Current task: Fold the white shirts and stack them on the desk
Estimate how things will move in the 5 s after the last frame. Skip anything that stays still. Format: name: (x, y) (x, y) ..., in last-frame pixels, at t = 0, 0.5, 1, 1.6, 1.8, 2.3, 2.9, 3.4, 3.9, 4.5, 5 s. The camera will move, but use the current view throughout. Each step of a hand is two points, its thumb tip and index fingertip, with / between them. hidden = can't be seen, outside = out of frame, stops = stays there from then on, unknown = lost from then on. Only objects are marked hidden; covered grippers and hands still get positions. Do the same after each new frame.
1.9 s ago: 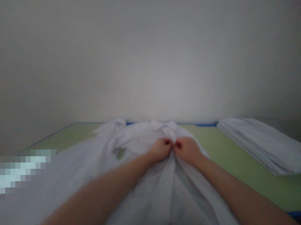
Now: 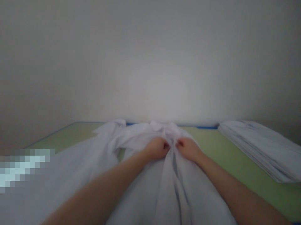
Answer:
white collared shirt: (169, 172) (169, 172) (169, 173) (168, 173) (168, 173) (169, 173) (168, 174) (168, 174) (168, 174) (165, 174) (166, 178)
left hand: (170, 149)/(168, 153) (170, 149)/(169, 152) (170, 146)/(170, 149) (170, 147)/(170, 150) (170, 146)/(169, 150) (171, 146)/(169, 150) (171, 146)/(169, 150) (170, 147)/(170, 151) (170, 147)/(169, 150) (159, 136)/(158, 138) (156, 169)/(158, 165)
right hand: (177, 145)/(179, 149) (174, 142)/(174, 145) (173, 147)/(176, 151) (173, 147)/(175, 152) (175, 149)/(175, 154) (173, 150)/(172, 150) (171, 148)/(173, 149) (175, 148)/(176, 151) (174, 148)/(175, 150) (167, 163)/(174, 154) (170, 169)/(173, 166)

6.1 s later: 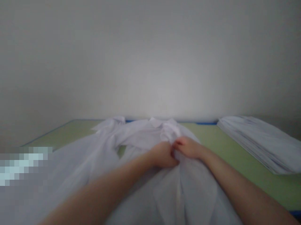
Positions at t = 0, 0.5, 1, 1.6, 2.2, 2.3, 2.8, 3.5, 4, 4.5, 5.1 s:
left hand: (176, 162)/(171, 164) (168, 154)/(169, 157) (167, 151)/(166, 152) (171, 152)/(168, 152) (172, 150)/(169, 152) (172, 150)/(169, 151) (172, 147)/(168, 149) (172, 150)/(169, 150) (172, 148)/(167, 150) (173, 148)/(168, 151) (175, 149)/(166, 150)
right hand: (174, 146)/(175, 150) (174, 138)/(177, 144) (172, 153)/(175, 155) (172, 153)/(177, 155) (174, 151)/(179, 154) (174, 151)/(179, 152) (175, 149)/(177, 152) (174, 150)/(172, 151) (174, 150)/(173, 150) (176, 148)/(176, 150) (177, 146)/(180, 148)

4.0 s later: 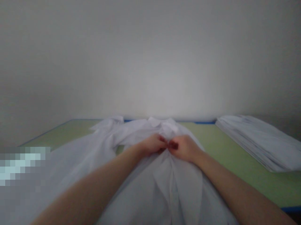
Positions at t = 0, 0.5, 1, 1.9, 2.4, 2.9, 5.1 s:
white collared shirt: (166, 171) (165, 172) (165, 172) (163, 199) (180, 191) (184, 184) (170, 163)
right hand: (171, 149)/(170, 149) (173, 147)/(174, 149) (174, 146)/(177, 148) outside (211, 165)/(214, 166) (205, 152)/(199, 144) (265, 91)/(271, 80)

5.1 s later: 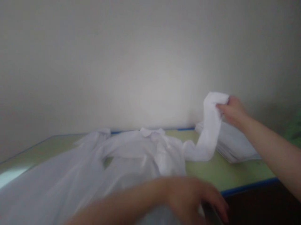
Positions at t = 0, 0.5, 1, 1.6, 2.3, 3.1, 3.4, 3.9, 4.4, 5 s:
white collared shirt: (153, 167) (148, 176) (143, 173) (142, 174) (142, 176) stops
left hand: (214, 217)/(224, 205) (149, 130)/(156, 132) (140, 145)/(137, 133) (142, 146)/(139, 147) (142, 151)/(140, 152) (142, 150)/(139, 148) (142, 151)/(138, 148) (141, 147)/(138, 148) stops
right hand: (213, 104)/(216, 97) (154, 138)/(148, 132) (144, 141)/(144, 146) (145, 144)/(144, 148) (142, 150)/(140, 150) (144, 149)/(142, 149) (144, 151)/(142, 150) (143, 150)/(145, 152) (142, 151)/(143, 148) (144, 149)/(144, 148)

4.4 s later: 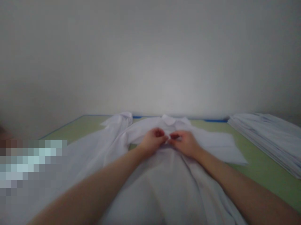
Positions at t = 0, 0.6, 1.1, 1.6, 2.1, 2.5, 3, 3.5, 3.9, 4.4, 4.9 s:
white collared shirt: (170, 170) (170, 170) (170, 171) (170, 171) (170, 171) (171, 171) (170, 172) (170, 171) (170, 171) (170, 172) (167, 177)
left hand: (168, 138)/(163, 136) (169, 138)/(164, 135) (168, 140)/(164, 137) (168, 139)/(165, 136) (171, 138)/(165, 135) (170, 140)/(166, 136) (171, 143)/(166, 136) (174, 142)/(167, 137) (170, 139)/(167, 133) (169, 135)/(165, 134) (153, 142)/(159, 138)
right hand: (169, 142)/(169, 138) (170, 140)/(170, 138) (171, 139)/(171, 138) (173, 139)/(174, 138) (170, 138)/(178, 137) (173, 139)/(176, 138) (174, 141)/(175, 139) (174, 140)/(177, 139) (174, 139)/(176, 137) (170, 144)/(169, 135) (179, 153)/(179, 153)

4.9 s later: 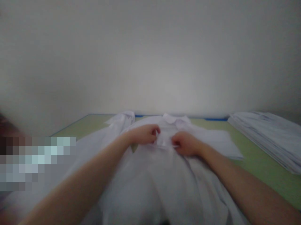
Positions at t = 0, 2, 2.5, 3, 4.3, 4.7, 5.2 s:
white collared shirt: (167, 170) (176, 171) (180, 155) (178, 154) stops
left hand: (154, 139)/(160, 135) (190, 125)/(192, 120) (181, 119)/(179, 120) (185, 132)/(184, 128) (183, 124)/(180, 125) (186, 128)/(184, 130) (187, 129)/(184, 126)
right hand: (178, 149)/(179, 149) (178, 124)/(175, 132) (200, 118)/(192, 119) (188, 125)/(191, 124) (195, 131)/(196, 129) (187, 132)/(186, 131) (190, 128)/(190, 126)

